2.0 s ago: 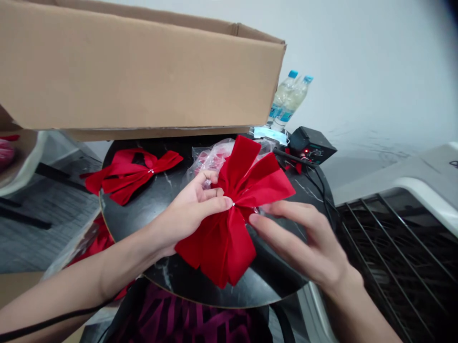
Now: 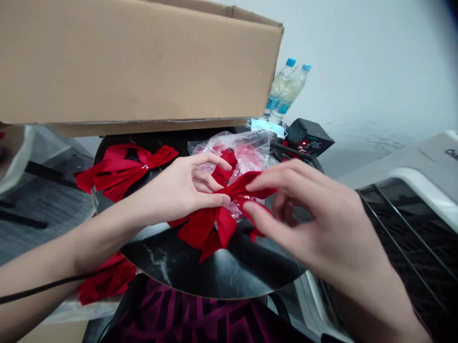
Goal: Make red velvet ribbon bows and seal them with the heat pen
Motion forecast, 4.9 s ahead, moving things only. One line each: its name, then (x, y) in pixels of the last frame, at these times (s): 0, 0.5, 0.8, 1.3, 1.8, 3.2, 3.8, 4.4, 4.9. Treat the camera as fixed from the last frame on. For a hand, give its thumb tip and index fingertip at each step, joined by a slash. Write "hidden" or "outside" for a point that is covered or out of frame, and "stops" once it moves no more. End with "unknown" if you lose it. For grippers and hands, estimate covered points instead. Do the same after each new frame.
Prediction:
red velvet bow: (226, 197) (223, 185) (223, 181) (212, 169) (235, 179) (231, 192) (229, 194) stops
black heat pen: (293, 152) (293, 152) (293, 152) (293, 152) (293, 152) hidden (288, 177) (287, 181) (286, 183)
left hand: (236, 201)/(235, 173) (229, 188)/(220, 167) (226, 178)/(216, 155) (213, 162)/(201, 145) (235, 182)/(233, 182) (229, 194)/(236, 192) stops
right hand: (247, 201)/(241, 192) (253, 200)/(245, 192) (231, 194)/(227, 195) (232, 210)/(231, 202) (286, 181)/(283, 184) unknown

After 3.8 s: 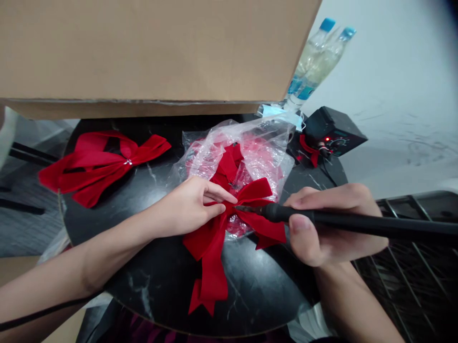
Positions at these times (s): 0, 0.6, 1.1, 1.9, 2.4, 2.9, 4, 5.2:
red velvet bow: (232, 205) (230, 206) (230, 206) (230, 207) (229, 206) (230, 205) (233, 205) (186, 229)
black heat pen: (351, 221) (335, 219) (329, 218) (325, 232) (326, 232) (436, 153) (313, 147) (313, 147)
left hand: (230, 209)/(241, 203) (229, 209)/(243, 204) (229, 209)/(243, 203) (227, 210)/(242, 203) (228, 210)/(242, 203) (227, 208)/(237, 203) (234, 208)/(243, 203) (172, 248)/(183, 209)
right hand: (280, 213)/(294, 206) (272, 211)/(282, 203) (275, 211)/(285, 204) (268, 218)/(276, 218) (259, 219)/(265, 216) (410, 134)/(419, 145) (295, 157)/(296, 162) (261, 254)/(265, 250)

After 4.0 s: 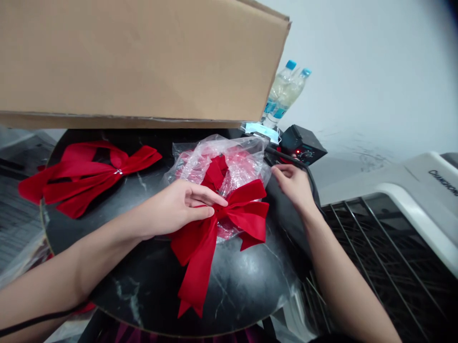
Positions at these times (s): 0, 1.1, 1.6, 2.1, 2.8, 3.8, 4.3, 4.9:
red velvet bow: (220, 210) (179, 230) outside hidden hidden hidden hidden hidden
red velvet bow: (99, 174) (99, 174) (99, 174) (96, 177) (32, 266) (189, 228) stops
short red velvet strip: hidden hidden hidden hidden hidden (215, 167) (222, 169) (218, 177)
left hand: (220, 211)/(228, 207) (168, 244)/(177, 213) outside unknown
right hand: (272, 167)/(273, 171) (241, 248)/(246, 246) (227, 230)/(233, 219) (122, 175)/(104, 172) (154, 168)/(155, 157) (217, 179)/(222, 182) (227, 169)/(230, 168) (226, 188)/(227, 186)

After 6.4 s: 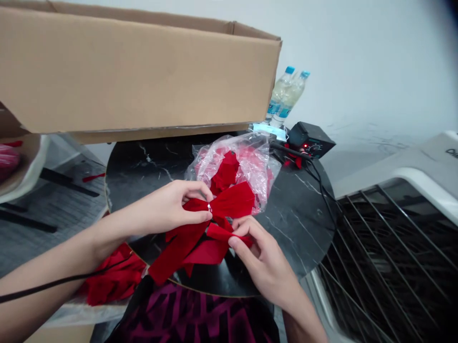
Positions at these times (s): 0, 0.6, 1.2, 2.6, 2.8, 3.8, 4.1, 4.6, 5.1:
red velvet bow: (210, 210) (236, 204) (246, 205) (255, 209) (254, 214) (262, 203) (244, 226) (235, 200) (227, 199)
short red velvet strip: (228, 235) (284, 205) (250, 201) (257, 207) (257, 214) hidden hidden hidden hidden
left hand: (217, 214)/(212, 206) (240, 203)/(246, 211) (252, 207)/(253, 217) (254, 202)/(247, 196) (255, 210)/(243, 199) (249, 209)/(242, 198) (244, 220)/(237, 231) (240, 200)/(228, 195) (226, 197)/(218, 192)
right hand: (231, 236)/(235, 244) (292, 212)/(288, 211) (253, 209)/(249, 213) (260, 215)/(263, 220) (260, 221)/(265, 226) (262, 221)/(264, 219) unknown

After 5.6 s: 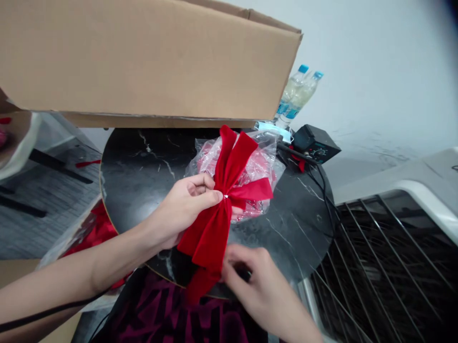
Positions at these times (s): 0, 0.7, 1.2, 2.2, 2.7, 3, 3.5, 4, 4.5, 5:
red velvet bow: (225, 198) (220, 210) (224, 218) (223, 223) (219, 233) (222, 224) (232, 208) (240, 190) (241, 182) (242, 189)
left hand: (229, 193)/(214, 193) (222, 207)/(212, 206) (229, 214)/(221, 202) (227, 221)/(222, 196) (228, 239)/(231, 207) (227, 227)/(229, 194) (237, 211)/(227, 197) (242, 192)/(238, 190) (245, 185)/(237, 174) (244, 194)/(237, 172)
right hand: (232, 254)/(220, 253) (300, 193)/(295, 169) (250, 232)/(231, 226) (236, 223)/(226, 226) (230, 224)/(220, 220) (231, 221)/(225, 214) (275, 189)/(272, 191) (280, 152)/(290, 143) (288, 178)/(287, 179) (245, 195)/(242, 204)

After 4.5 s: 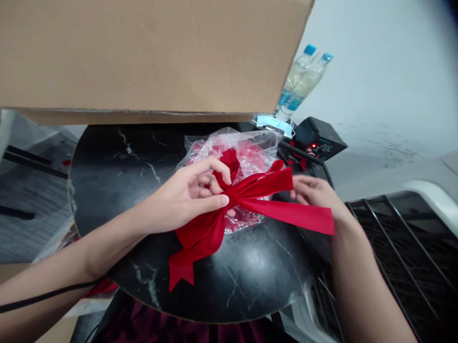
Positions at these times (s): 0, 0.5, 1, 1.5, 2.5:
red velvet bow: (232, 197) (234, 205) (233, 213) (229, 208) (221, 197)
left hand: (236, 201)/(228, 186) (235, 212)/(228, 184) (234, 218)/(232, 205) (227, 218)/(224, 203) (222, 197)/(214, 190)
right hand: (289, 182)/(286, 181) (237, 212)/(235, 221) (233, 228)/(238, 237) (242, 215)/(244, 211) (229, 211)/(224, 216)

